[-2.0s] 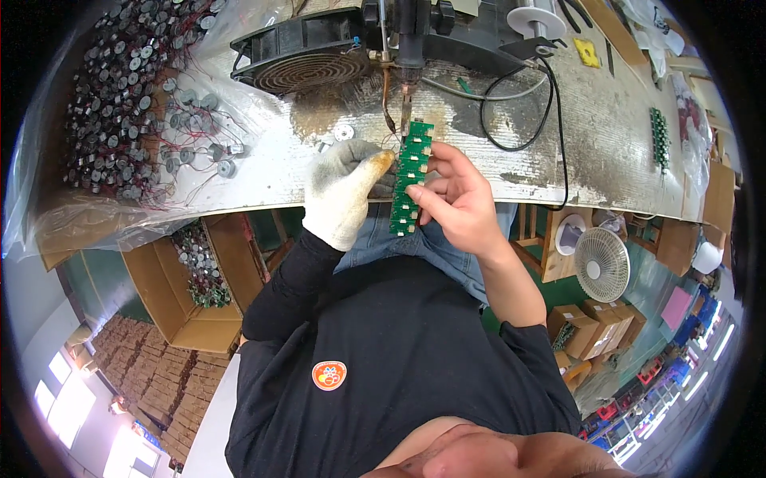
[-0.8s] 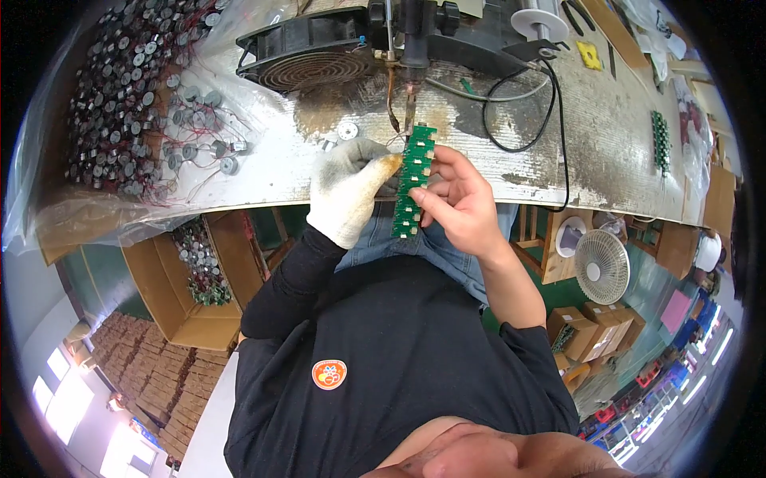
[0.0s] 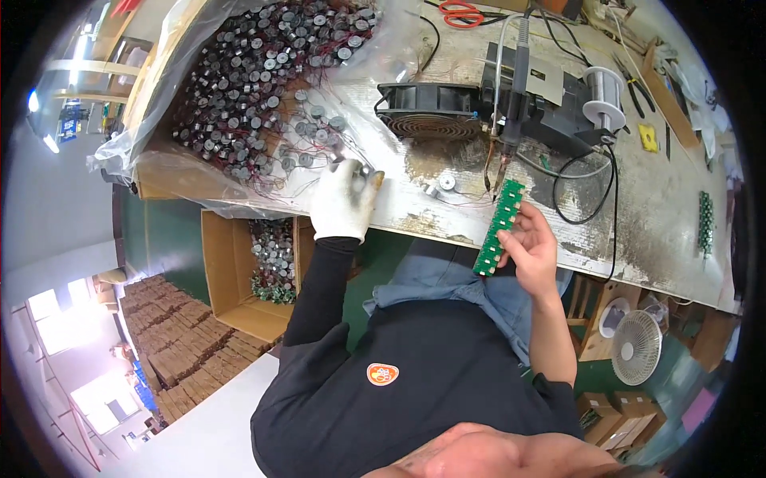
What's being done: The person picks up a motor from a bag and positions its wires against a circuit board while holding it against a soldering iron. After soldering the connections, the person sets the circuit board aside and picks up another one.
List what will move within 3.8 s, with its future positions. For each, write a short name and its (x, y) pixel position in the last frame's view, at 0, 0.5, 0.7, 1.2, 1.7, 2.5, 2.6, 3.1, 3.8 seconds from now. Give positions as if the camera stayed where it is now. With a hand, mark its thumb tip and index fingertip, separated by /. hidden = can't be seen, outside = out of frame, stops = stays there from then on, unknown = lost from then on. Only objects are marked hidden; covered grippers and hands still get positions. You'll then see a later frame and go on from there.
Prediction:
left hand: (375, 179)/(356, 166) (377, 179)/(366, 172) (374, 169)/(362, 162) (442, 207)/(437, 196) (472, 210)/(473, 213) (472, 202)/(476, 203) (474, 205)/(477, 205) stops

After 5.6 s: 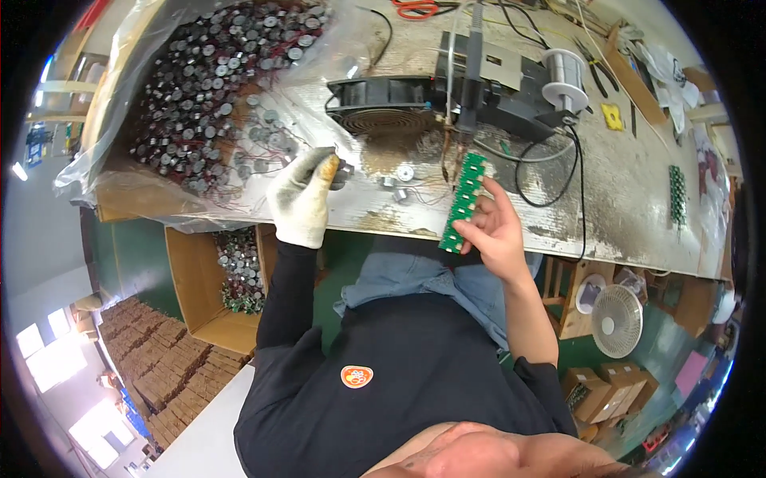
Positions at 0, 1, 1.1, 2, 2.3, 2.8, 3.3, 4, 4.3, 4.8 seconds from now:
long green circuit board: (462, 202) (461, 203) (461, 201) (463, 194) (462, 197) (463, 197) (463, 199) (476, 190) (474, 186) (475, 183)
small silver wired motor: (346, 172) hidden hidden hidden hidden hidden hidden (414, 181) stops
left hand: (332, 161)/(332, 152) (438, 210)/(434, 213) (437, 209)/(433, 210) (436, 202)/(429, 204) (439, 204)/(430, 208) (439, 199)/(427, 202) (440, 201)/(429, 204) (316, 190)/(301, 182) (286, 182)/(279, 176) (293, 179)/(285, 177)
right hand: (460, 225)/(478, 178) (456, 227)/(476, 178) (458, 225)/(478, 177) (457, 220)/(479, 171) (457, 222)/(478, 173) (457, 222)/(479, 174) (458, 225)/(479, 177) (465, 219)/(495, 169) stops

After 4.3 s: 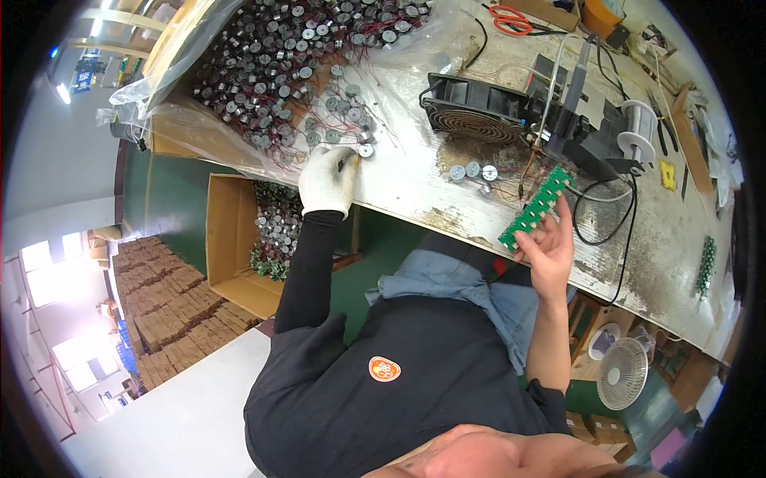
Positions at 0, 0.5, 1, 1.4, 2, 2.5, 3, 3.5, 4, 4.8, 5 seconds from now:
small silver wired motor: (457, 173) (457, 173) (457, 173) (457, 173) (465, 176) (474, 178) (481, 163) stops
left hand: (353, 159)/(347, 152) (364, 158)/(355, 154) (430, 174)/(429, 166) (492, 223)/(491, 217) (496, 217)/(495, 215) (499, 217)/(498, 216) (499, 215)/(496, 214) (501, 213)/(498, 212) (489, 225)/(479, 206) (368, 144)/(363, 132) (367, 147)/(363, 137)
right hand: (520, 235)/(556, 193) (519, 237)/(556, 195) (514, 242)/(545, 195) (514, 243)/(538, 201) (516, 239)/(543, 198) stops

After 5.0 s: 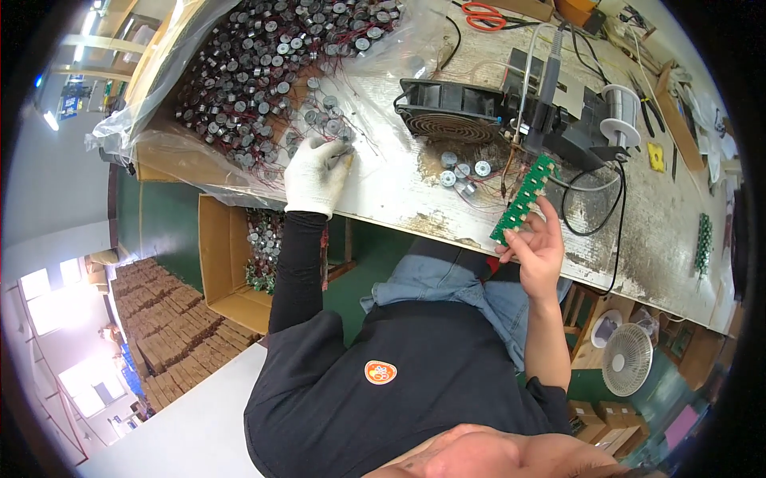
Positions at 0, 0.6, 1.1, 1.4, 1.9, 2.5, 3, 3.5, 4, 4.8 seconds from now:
small silver wired motor: hidden hidden (406, 193) hidden hidden hidden hidden hidden hidden (452, 203)
left hand: (348, 157)/(344, 148) (420, 206)/(418, 193) (446, 209)/(448, 196) (469, 223)/(469, 213) (485, 227)/(484, 225) (487, 218)/(485, 219) (487, 215)/(486, 218) (488, 213)/(488, 216) (486, 209)/(488, 214) (405, 175)/(406, 153)

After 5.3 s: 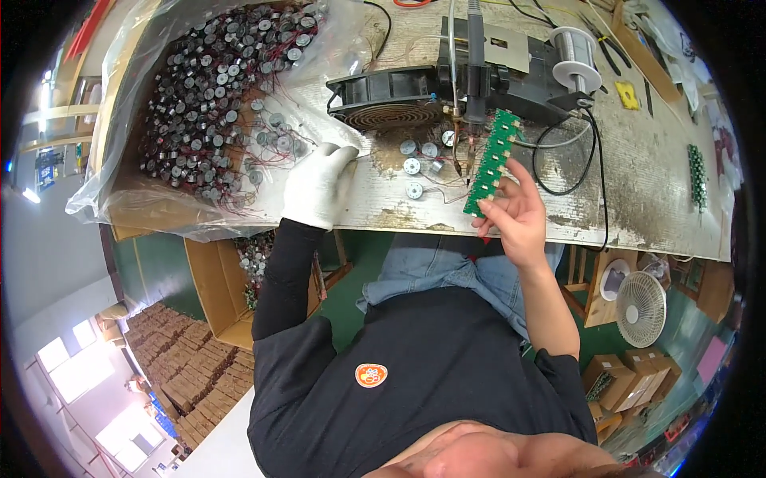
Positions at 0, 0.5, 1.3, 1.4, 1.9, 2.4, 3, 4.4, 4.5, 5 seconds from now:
long green circuit board: (492, 164) (491, 162) (492, 159) (492, 156) (497, 147) (497, 144) (500, 150) (510, 204) (525, 228) (573, 233)
small silver wired motor: (430, 149) (430, 149) (430, 149) (430, 149) (438, 145) (445, 141) (445, 141) hidden hidden hidden
small silver wired motor: (412, 166) (412, 166) (412, 166) (412, 166) (412, 166) (412, 166) (412, 166) (444, 179) (477, 208) hidden
small silver wired motor: (414, 190) (414, 190) (414, 190) (414, 190) hidden hidden hidden (433, 191) (458, 213) hidden
left hand: (350, 166)/(355, 153) (408, 200)/(405, 189) (449, 204)/(449, 200) (450, 203)/(450, 201) (450, 193)/(454, 195) (448, 189)/(455, 191) (451, 193)/(457, 196) (458, 250)/(458, 237) (487, 265)/(496, 245) (580, 248)/(586, 228)
right hand: (485, 205)/(502, 158) (483, 203)/(501, 157) (484, 201)/(501, 155) (485, 198)/(503, 152) (486, 191)/(502, 149) (487, 185)/(501, 148) (488, 191)/(504, 153) (505, 244)/(511, 205) (515, 268)/(525, 228) (625, 229)/(624, 221)

